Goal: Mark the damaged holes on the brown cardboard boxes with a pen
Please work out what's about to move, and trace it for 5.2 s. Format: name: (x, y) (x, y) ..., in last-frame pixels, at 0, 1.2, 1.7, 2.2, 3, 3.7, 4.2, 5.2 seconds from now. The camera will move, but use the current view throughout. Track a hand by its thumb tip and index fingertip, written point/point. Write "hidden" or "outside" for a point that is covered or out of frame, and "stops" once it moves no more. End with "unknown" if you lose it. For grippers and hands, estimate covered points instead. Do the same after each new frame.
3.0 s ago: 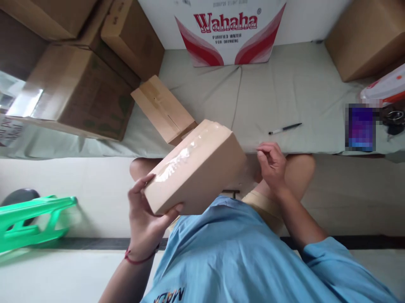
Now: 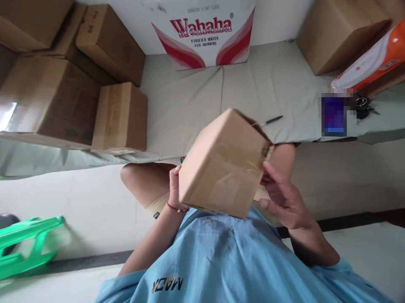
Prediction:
small brown cardboard box with a damaged corner: (225, 165) (235, 176) (261, 173) (236, 170) (206, 148) (200, 170) (238, 155) (214, 132)
left hand: (184, 162)/(197, 163) (203, 195)/(203, 180) (211, 194)/(212, 174) (180, 173)/(190, 156) (175, 166)/(172, 149) (149, 136)/(156, 147) (204, 116)/(200, 122) (245, 170)/(262, 138)

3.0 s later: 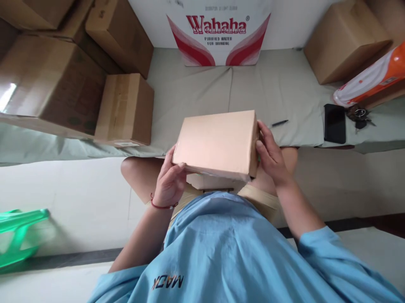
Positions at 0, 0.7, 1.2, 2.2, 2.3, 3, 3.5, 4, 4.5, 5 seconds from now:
small brown cardboard box with a damaged corner: (216, 146) (210, 167) (249, 154) (230, 130) (230, 131) (230, 135) (230, 138) stops
black pen with translucent barrel: (276, 125) (276, 125) (276, 125) (273, 126) (272, 126) (325, 60) hidden hidden hidden hidden
left hand: (185, 162)/(181, 144) (161, 130)/(165, 142) (215, 114)/(210, 120) (257, 169)/(281, 139) (257, 169)/(279, 139) (257, 167)/(268, 145) (257, 168)/(267, 150) stops
right hand: (256, 143)/(255, 120) (245, 148)/(238, 122) (285, 165)/(274, 160) (279, 127)/(276, 124) (278, 127)/(276, 126) (288, 84)/(282, 104) (242, 87)/(247, 109) (235, 84)/(243, 105) (237, 78)/(246, 100) (230, 82)/(243, 102)

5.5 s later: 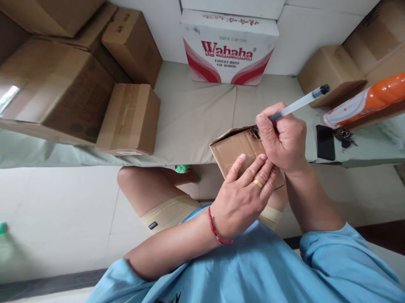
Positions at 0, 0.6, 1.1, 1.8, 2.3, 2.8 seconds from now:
small brown cardboard box with a damaged corner: (240, 155) (241, 154) (241, 153) (243, 154) (227, 162) (221, 161)
black pen with translucent barrel: (292, 108) (293, 107) (294, 111) (343, 117) (268, 138) (270, 137)
left hand: (266, 185)/(279, 169) (265, 183)/(278, 168) (268, 183)/(278, 168) (268, 183)/(278, 167) (248, 198)/(259, 183) (214, 192)/(228, 180)
right hand: (258, 114)/(259, 126) (261, 116)/(259, 128) (264, 120)/(259, 132) (311, 110)/(293, 112) (267, 139)/(267, 125) (311, 140)/(340, 146)

